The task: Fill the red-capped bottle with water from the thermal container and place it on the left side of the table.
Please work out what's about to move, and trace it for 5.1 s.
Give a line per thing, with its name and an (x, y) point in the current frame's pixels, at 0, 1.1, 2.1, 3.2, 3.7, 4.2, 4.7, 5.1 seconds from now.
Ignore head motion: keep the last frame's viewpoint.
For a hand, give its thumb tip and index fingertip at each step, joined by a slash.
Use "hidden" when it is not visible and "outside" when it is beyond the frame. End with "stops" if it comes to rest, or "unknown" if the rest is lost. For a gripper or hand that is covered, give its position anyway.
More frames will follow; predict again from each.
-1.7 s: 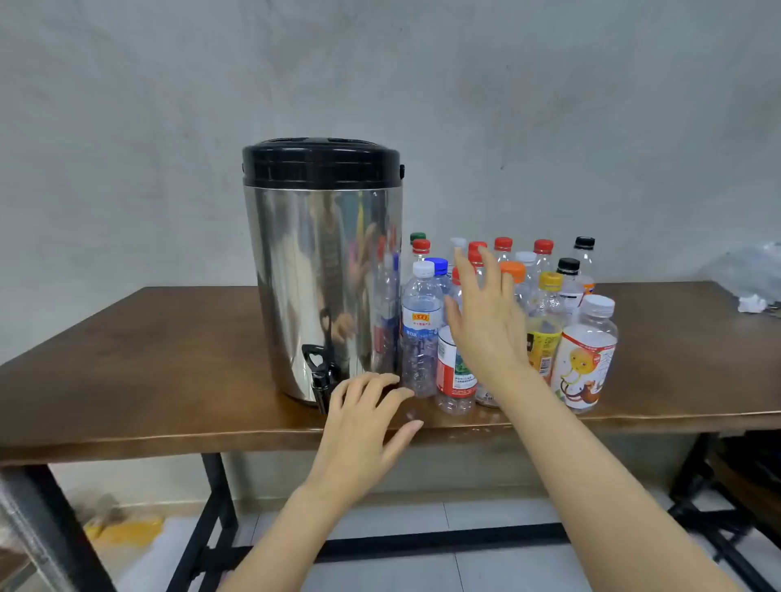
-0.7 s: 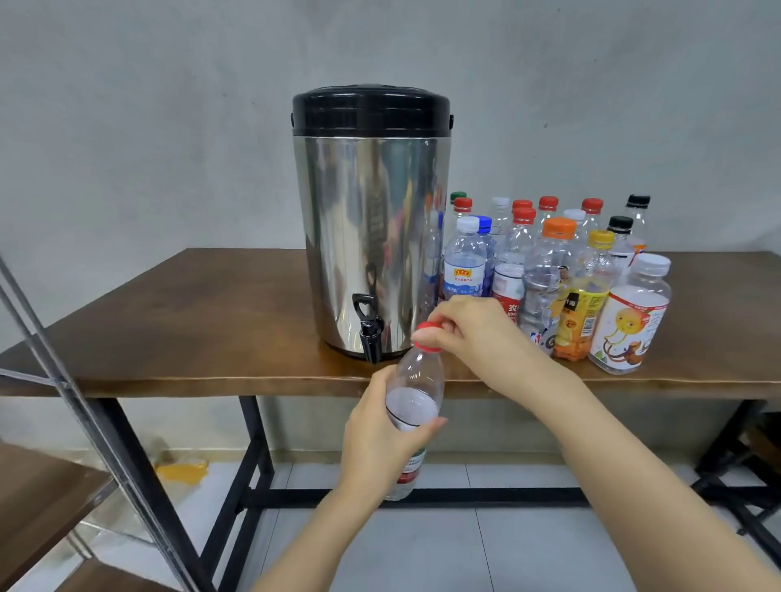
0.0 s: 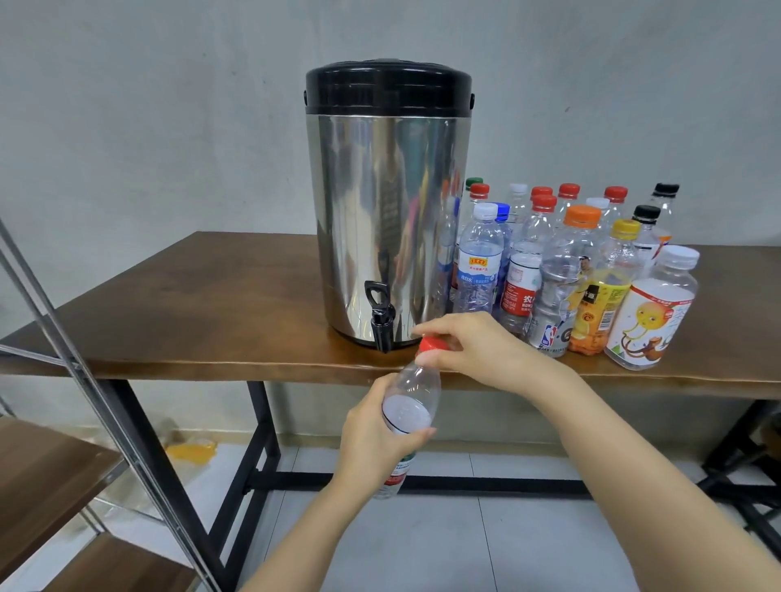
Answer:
clear bottle with red, white and green label: (408, 419) (381, 418) stops
black dispenser tap lever: (377, 293) (377, 293) (384, 322) (389, 317) stops
left hand: (432, 433)/(407, 379) (403, 415)/(367, 368) (404, 412)/(372, 360) stops
right hand: (414, 357)/(409, 331) (423, 302)/(420, 290) (367, 339)/(389, 334) (392, 326)/(398, 328) stops

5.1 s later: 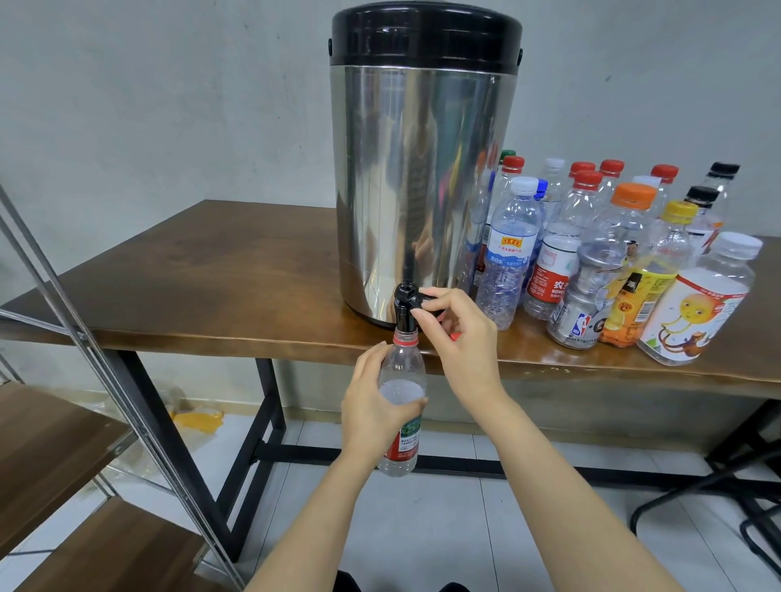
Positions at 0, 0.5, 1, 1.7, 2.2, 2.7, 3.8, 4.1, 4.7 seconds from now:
black dispenser tap lever: (414, 298) (414, 298) (414, 298) (413, 298) (414, 298) (414, 298) (413, 299) (415, 301) (402, 279)
right hand: (418, 309)/(424, 313) (417, 311)/(424, 312) (416, 310)/(424, 312) (417, 309)/(424, 313) (417, 310)/(424, 312) (419, 308)/(424, 311) (419, 310)/(423, 311) (419, 313)/(423, 310) (390, 258)/(392, 267)

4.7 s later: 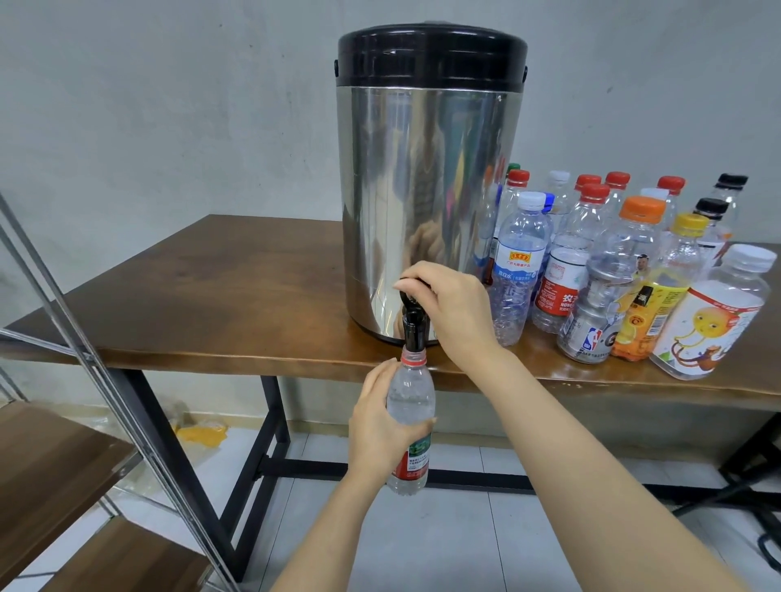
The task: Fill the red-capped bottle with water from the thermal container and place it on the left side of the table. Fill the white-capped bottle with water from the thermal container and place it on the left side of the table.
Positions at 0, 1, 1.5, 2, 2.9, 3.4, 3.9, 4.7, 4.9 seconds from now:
clear bottle with red, white and green label: (410, 422) (391, 445) (375, 438) (350, 438) (247, 251) (264, 236) stops
red bottle cap: hidden (462, 348) (381, 355) (356, 356) (228, 175) (249, 168) stops
clear bottle with blue, white and yellow label: (517, 269) (517, 269) (517, 269) (517, 269) (517, 269) (517, 269) (517, 269) (523, 288) (514, 318)
white bottle cap: (532, 200) (532, 200) (532, 200) (532, 200) (532, 200) (532, 200) (532, 200) (547, 228) (543, 254)
left hand: (434, 417)/(401, 360) (416, 447)/(390, 389) (411, 442)/(380, 362) (387, 441)/(352, 358) (270, 237)/(224, 200) (278, 254)/(244, 220) (378, 244)/(383, 229) (519, 329)/(500, 280) (562, 350)/(508, 277)
right hand: (398, 275)/(400, 284) (451, 350)/(447, 331) (374, 358)/(360, 342) (355, 368)/(344, 343) (268, 285)/(277, 249) (279, 285)/(284, 252) (412, 272)/(413, 234) (531, 235)/(538, 212) (522, 267)/(528, 232)

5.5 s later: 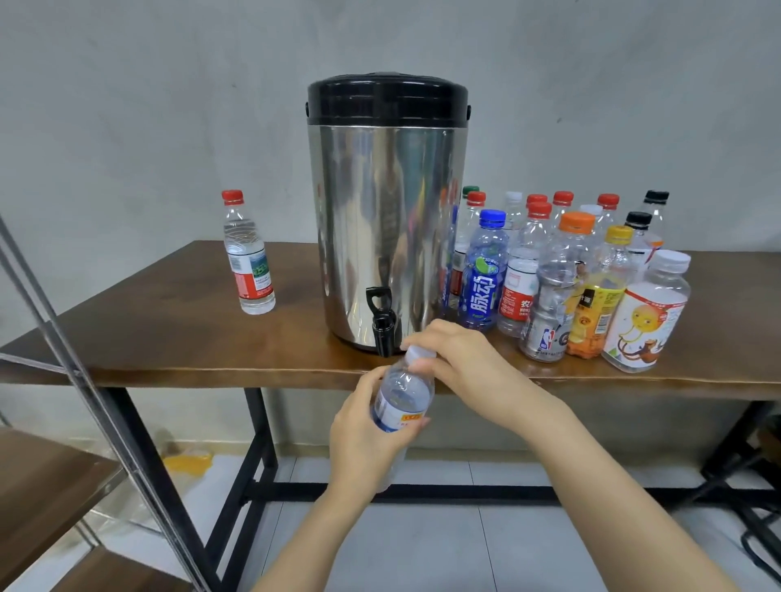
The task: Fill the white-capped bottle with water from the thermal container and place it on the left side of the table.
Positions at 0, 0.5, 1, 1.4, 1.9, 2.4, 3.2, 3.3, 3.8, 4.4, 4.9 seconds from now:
clear bottle with blue, white and yellow label: (400, 413) (388, 446) (380, 435) (392, 428) stops
white bottle cap: (420, 356) (412, 349) (440, 358) (439, 356) hidden hidden (425, 353) stops
black dispenser tap lever: (379, 299) (379, 299) (379, 299) (379, 299) (379, 298) (384, 326) stops
left hand: (430, 419)/(398, 369) (409, 441)/(383, 387) (402, 418)/(372, 377) (416, 403)/(383, 356) (412, 409)/(382, 358) (412, 408)/(381, 363) (412, 409)/(381, 365) (413, 408)/(380, 366) (412, 409)/(380, 366) (415, 414)/(384, 365) (413, 408)/(383, 364)
right hand: (409, 363)/(403, 358) (407, 363)/(394, 342) (432, 357)/(433, 343) (429, 355)/(430, 338) (373, 299)/(372, 276) (396, 335)/(386, 334) (391, 333)/(398, 335) stops

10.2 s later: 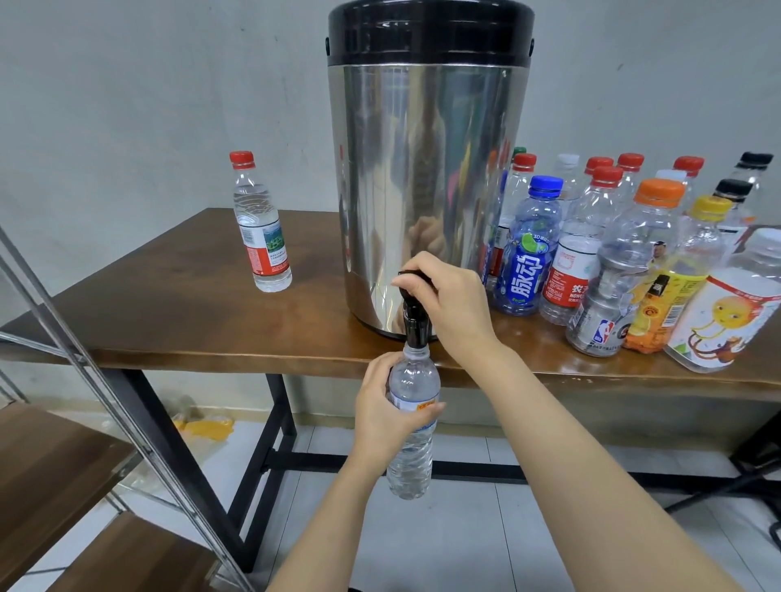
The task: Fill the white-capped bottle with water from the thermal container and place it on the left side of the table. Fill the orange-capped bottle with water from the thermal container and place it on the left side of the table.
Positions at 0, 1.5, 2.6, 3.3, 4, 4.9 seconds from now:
clear bottle with blue, white and yellow label: (412, 422) (327, 445) (217, 345) (219, 240) (215, 228) (224, 228)
white bottle cap: hidden (337, 350) (187, 250) (200, 172) (196, 164) (201, 155)
left hand: (440, 405)/(412, 355) (375, 417)/(338, 352) (260, 316)/(189, 257) (255, 244)/(190, 205) (262, 287)/(205, 247) (521, 326)/(524, 300)
right hand: (398, 271)/(400, 280) (330, 357)/(325, 339) (298, 310)/(306, 301) (293, 331)/(310, 337) (292, 333)/(310, 337) (559, 326)/(557, 303)

